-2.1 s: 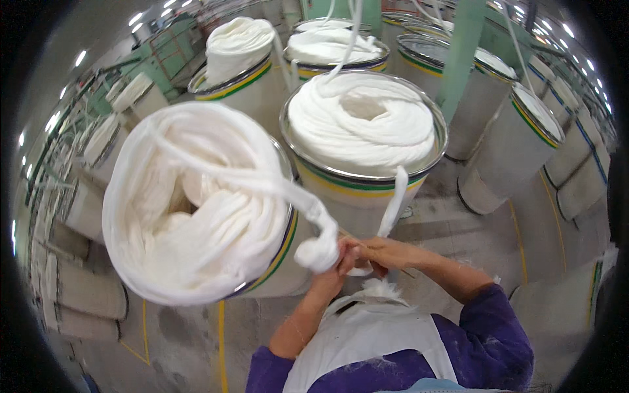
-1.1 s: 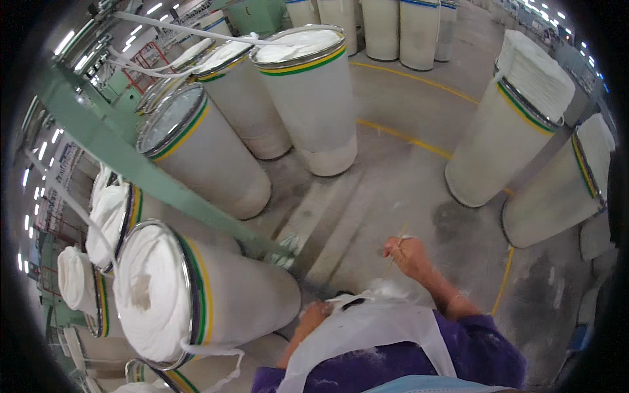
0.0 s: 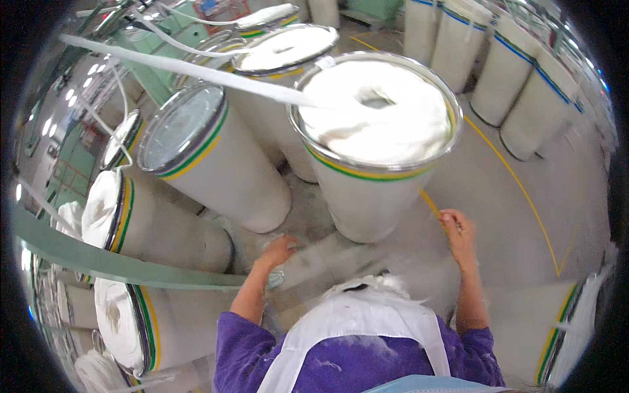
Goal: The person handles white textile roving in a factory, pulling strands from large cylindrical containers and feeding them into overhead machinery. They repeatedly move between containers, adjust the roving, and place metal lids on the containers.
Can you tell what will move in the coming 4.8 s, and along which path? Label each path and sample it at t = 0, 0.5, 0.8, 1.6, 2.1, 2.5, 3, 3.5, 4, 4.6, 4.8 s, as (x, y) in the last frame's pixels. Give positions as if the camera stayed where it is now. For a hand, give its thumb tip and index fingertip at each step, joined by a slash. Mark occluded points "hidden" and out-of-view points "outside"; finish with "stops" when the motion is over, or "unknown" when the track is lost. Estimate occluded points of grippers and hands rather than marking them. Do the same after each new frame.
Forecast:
empty can with shiny metal plate: (211, 157) (213, 152) (212, 149) (211, 203) (212, 204) (245, 206) (266, 209) (274, 269) (273, 350) outside outside
striped can of white roving: (374, 142) (379, 146) (382, 145) (368, 129) (376, 125) (375, 118) stops
left hand: (293, 251)/(294, 242) (184, 170)/(172, 161) (180, 167)/(173, 172) (227, 147)/(221, 158) (242, 196)/(227, 196) (247, 283)/(237, 278) (260, 304)/(259, 302) (387, 299)/(378, 308) (382, 383)/(382, 391) outside outside
right hand: (444, 217)/(442, 216) (432, 153)/(434, 165) (440, 136)/(446, 148) (439, 110)/(446, 118) (442, 112)/(441, 119) (346, 192)/(326, 174) (368, 212)/(356, 217) (304, 179)/(287, 189) (254, 299)/(250, 319) outside outside

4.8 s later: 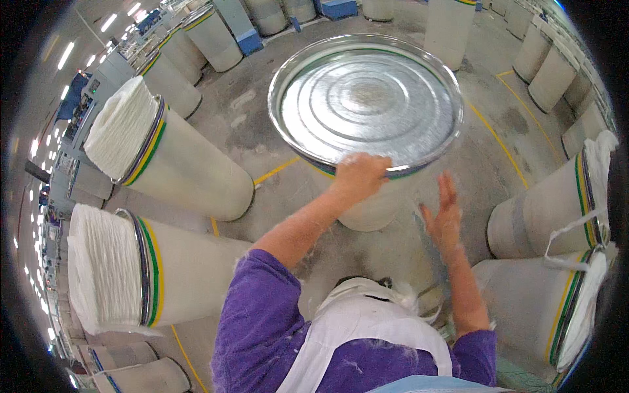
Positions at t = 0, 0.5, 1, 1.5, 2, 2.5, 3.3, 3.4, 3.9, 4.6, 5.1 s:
empty can with shiny metal plate: (366, 123) (474, 35) hidden hidden hidden hidden hidden hidden hidden hidden hidden
left hand: (386, 179)/(380, 167) (344, 60)/(339, 55) (425, 270)/(430, 271) (362, 344)/(362, 344) outside outside outside outside outside unknown
right hand: (425, 211)/(439, 181) (432, 339)/(440, 341) (304, 325)/(305, 330) (258, 316)/(258, 315) (241, 374)/(241, 372) outside outside outside outside unknown

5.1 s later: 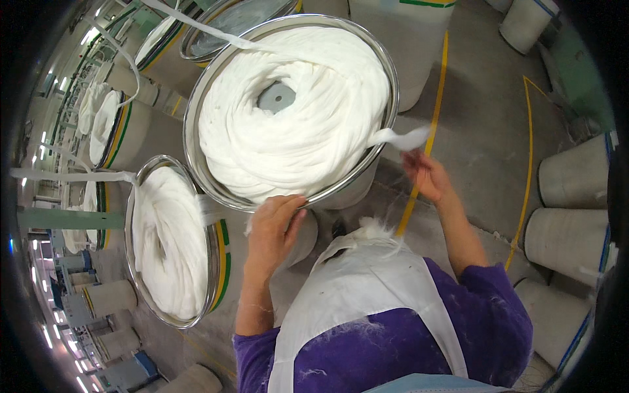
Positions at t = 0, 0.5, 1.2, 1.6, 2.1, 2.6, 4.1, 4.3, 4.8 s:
striped can of white roving: (293, 113) (290, 115) (290, 115) (290, 115) (292, 115) (306, 140) (284, 48) stops
can heaped high with white roving: (411, 41) (411, 41) (411, 41) (411, 41) (411, 41) (411, 41) (416, 14) (412, 13) (428, 15)
empty can with red tag: (231, 28) (231, 28) (231, 28) (231, 28) (231, 28) (231, 28) (278, 26) (267, 42) (260, 47)
loose end of white roving: (401, 139) (387, 143) (365, 180) (329, 181) (389, 227) (389, 227) hidden hidden hidden
left hand: (300, 213)/(299, 199) (322, 180)/(303, 158) (308, 181)/(293, 150) (291, 169)/(278, 169) (269, 196)/(259, 197) (340, 254)/(314, 255) (289, 13)/(275, 1) (265, 16)/(255, 19) (294, 1)/(288, 8)
right hand: (421, 152)/(412, 150) (382, 156)/(389, 132) (326, 172)/(347, 161) (325, 167)/(334, 169) (454, 202)/(451, 197) (422, 135)/(416, 123) outside outside outside

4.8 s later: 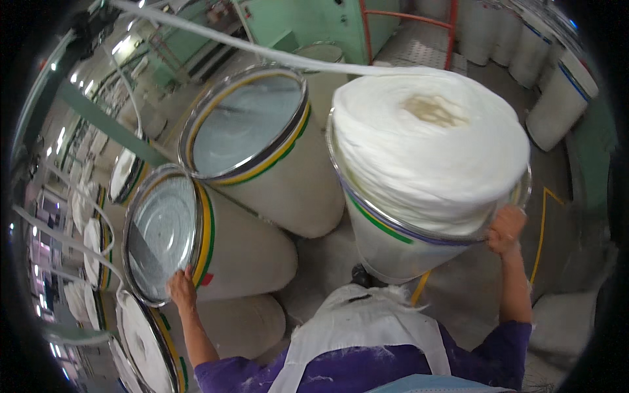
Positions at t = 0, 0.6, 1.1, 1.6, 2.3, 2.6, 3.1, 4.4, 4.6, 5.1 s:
can heaped high with white roving: (425, 172) (482, 206) (483, 210) (474, 200) (477, 193) (485, 203) (498, 214) (428, 185) (425, 183) (374, 166)
empty can with red tag: (201, 238) (202, 228) (203, 255) stops
empty can with dull grey plate: (263, 147) (263, 147) (271, 136) (278, 152) (296, 170) (299, 192) (314, 292) (327, 328) (324, 332) (327, 338)
left hand: (188, 269)/(185, 279) (219, 166)/(213, 180) (268, 149)/(248, 159) (331, 172)/(311, 181) (265, 258)/(245, 247) (309, 298)/(283, 293) (426, 321)/(408, 341) (440, 293)/(424, 295) (435, 297)/(419, 300) (430, 295)/(415, 303)
right hand: (488, 226)/(496, 229) (557, 240)/(561, 235) (543, 225)/(543, 223) (530, 211)/(528, 210) (547, 264)/(550, 252) (535, 287)/(547, 266) (532, 258)/(536, 250) (498, 193)/(491, 187) (503, 198)/(489, 190) (429, 166)/(423, 153)

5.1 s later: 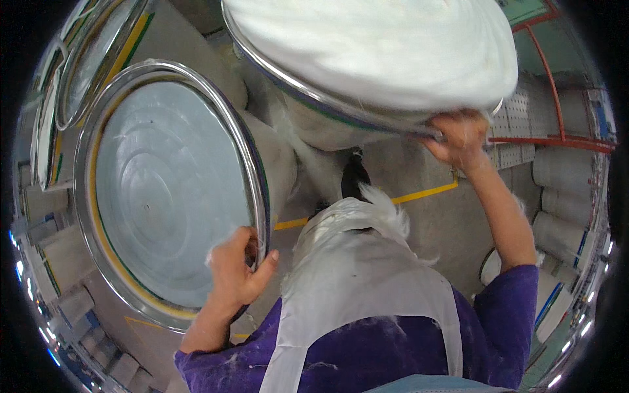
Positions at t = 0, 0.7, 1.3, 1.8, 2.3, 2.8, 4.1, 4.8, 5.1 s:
can heaped high with white roving: (369, 69) (328, 9) outside outside stops
empty can with red tag: (133, 49) (133, 49) (133, 49) (99, 63) (99, 62) (116, 86) (105, 116) (134, 237) (126, 246)
empty can with dull grey plate: (179, 195) (148, 162) (101, 231) (111, 207) (92, 236) (89, 276) (75, 294) stops
left hand: (278, 259)/(258, 248) (278, 210)/(257, 200) (259, 219)/(240, 204) (210, 239)/(205, 246) (232, 208)/(220, 221) (146, 227)/(138, 236) (129, 189)/(101, 171) (206, 218)/(189, 217) (189, 241)/(175, 242)
right hand: (424, 142)/(435, 125) (315, 99)/(317, 96) (202, 21)/(207, 8) (138, 47)/(127, 37) (136, 41)/(144, 30) (124, 62)/(133, 52) (190, 136)/(181, 126) (148, 126)/(135, 129) (142, 157)/(130, 159)

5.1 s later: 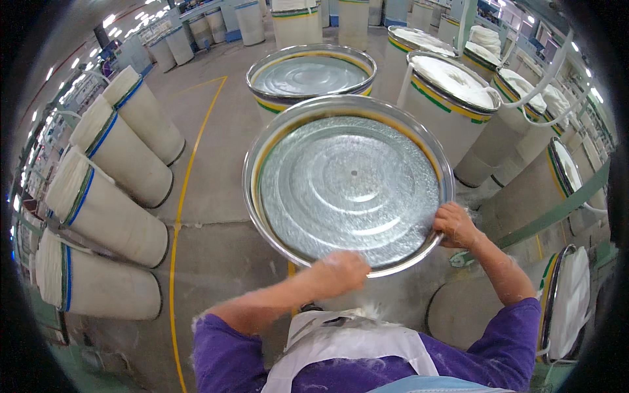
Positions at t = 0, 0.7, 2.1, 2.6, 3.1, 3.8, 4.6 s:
empty can with red tag: (348, 187) (286, 132) (315, 59) (318, 61) (316, 59) (313, 44) (313, 44)
empty can with dull grey plate: (311, 77) (311, 77) (311, 77) (311, 77) (311, 77) (311, 77) (172, 108)
left hand: (356, 287)/(357, 271) (258, 154)/(266, 124) (291, 62)/(292, 57) (292, 65)/(293, 59) (290, 67)/(291, 60) (232, 141)/(235, 138) (174, 143)/(174, 140)
right hand: (431, 239)/(437, 230) (334, 139)/(319, 119) (309, 62)/(309, 57) (307, 66)/(307, 61) (304, 67)/(304, 61) (307, 71)/(307, 68) (189, 102)/(192, 102)

